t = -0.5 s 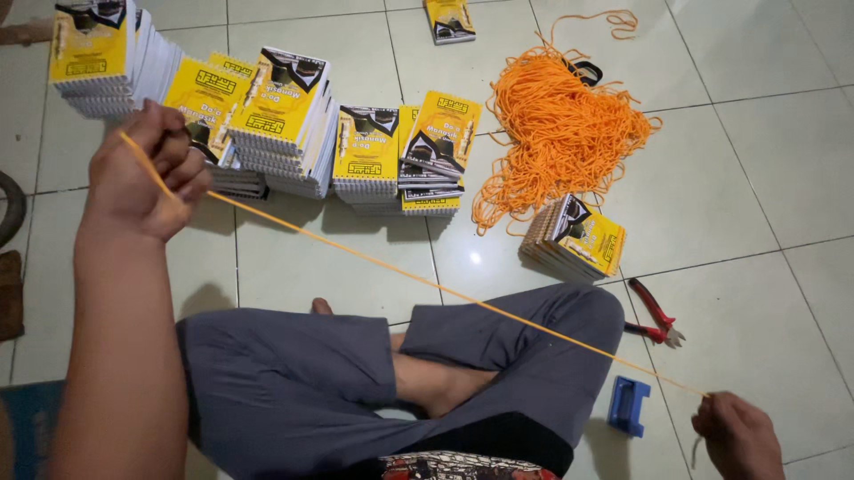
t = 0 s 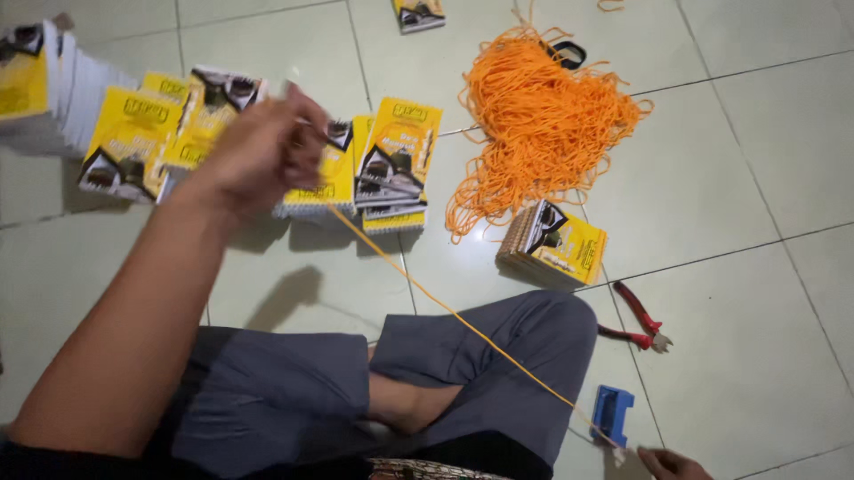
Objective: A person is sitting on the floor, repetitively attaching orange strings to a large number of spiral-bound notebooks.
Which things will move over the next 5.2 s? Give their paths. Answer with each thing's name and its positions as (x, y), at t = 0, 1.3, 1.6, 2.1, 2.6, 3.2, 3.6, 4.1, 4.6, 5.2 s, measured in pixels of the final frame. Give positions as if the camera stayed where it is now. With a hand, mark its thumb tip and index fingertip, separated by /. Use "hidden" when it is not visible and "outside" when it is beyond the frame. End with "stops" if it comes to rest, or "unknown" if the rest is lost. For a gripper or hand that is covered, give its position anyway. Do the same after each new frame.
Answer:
orange string: (447, 309) (487, 305) (502, 327) (476, 313) (450, 305) (415, 292) (442, 308) (436, 283) (495, 344) (495, 335)
yellow spiral-bound notebook: (399, 147) (416, 152) (396, 174) (399, 269) (393, 291) (391, 295) (394, 296) (397, 290) (400, 286) (413, 272)
left hand: (301, 97)/(324, 143) (421, 189)/(382, 141) (385, 196)/(379, 166) (388, 276)/(400, 246) (381, 299)/(407, 266) (377, 310)/(402, 274) (380, 318)/(405, 279) (387, 309)/(404, 268) (400, 309)/(410, 267) (355, 242)/(402, 249)

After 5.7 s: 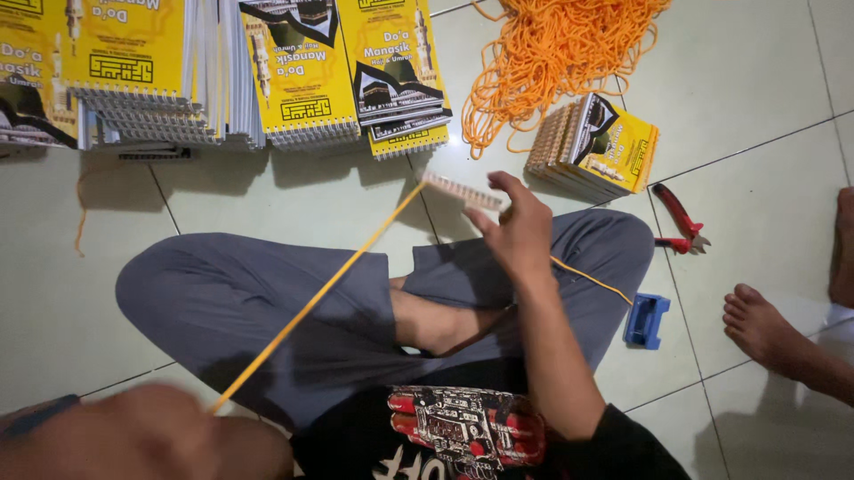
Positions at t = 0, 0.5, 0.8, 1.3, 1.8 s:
orange string: (534, 279) (499, 278) (500, 294) (471, 260) (445, 231)
yellow spiral-bound notebook: (463, 196) (408, 219) stops
right hand: (471, 225)/(493, 195) (516, 298)/(515, 301) (581, 327)/(582, 341) (631, 307)/(627, 301) (468, 258)/(469, 245)

